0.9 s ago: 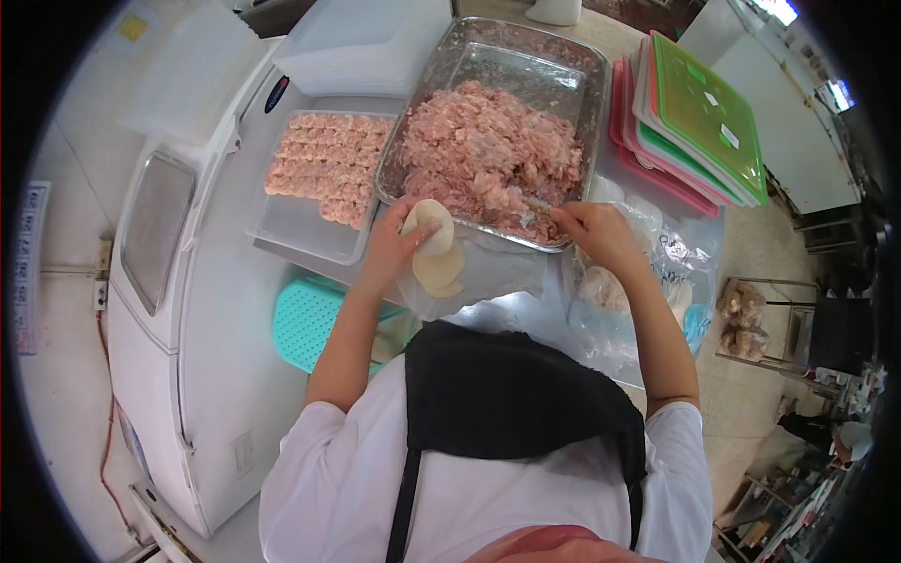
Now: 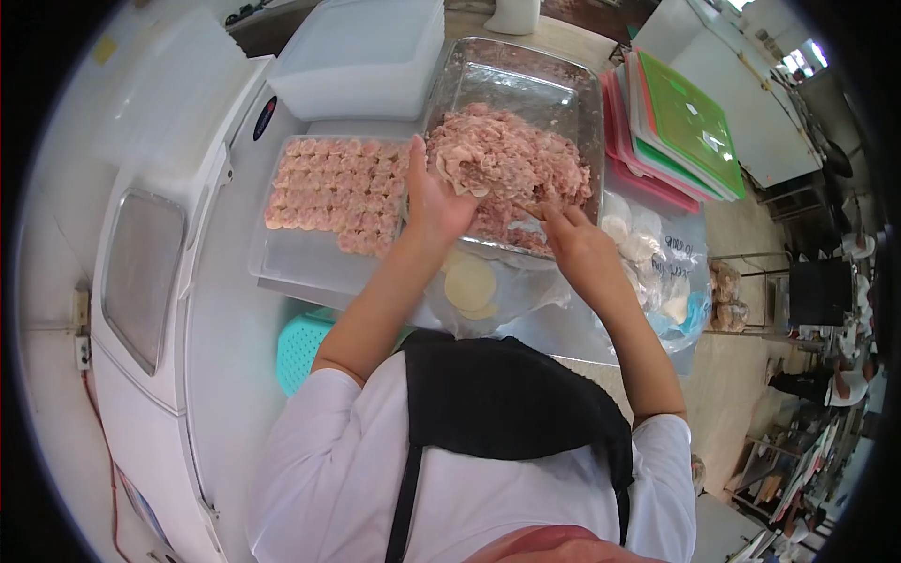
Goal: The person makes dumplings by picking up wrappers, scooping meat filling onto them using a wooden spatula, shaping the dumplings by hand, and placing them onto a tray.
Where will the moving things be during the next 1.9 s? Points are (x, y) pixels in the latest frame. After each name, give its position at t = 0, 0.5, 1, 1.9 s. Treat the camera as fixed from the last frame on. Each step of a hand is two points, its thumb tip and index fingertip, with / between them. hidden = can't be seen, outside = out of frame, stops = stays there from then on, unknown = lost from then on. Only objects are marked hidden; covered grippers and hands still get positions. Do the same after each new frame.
round dumpling wrapper: (462, 172) (482, 159) (519, 211) (505, 205)
wooden spatula: (522, 203) (561, 161) (564, 220) (568, 218)
left hand: (411, 133)/(467, 128) (482, 145)/(486, 124) (531, 224)/(533, 199) (517, 224)/(506, 184)
right hand: (552, 227)/(551, 208) (603, 207)/(597, 194) (596, 235)/(585, 213) (614, 241)/(609, 222)

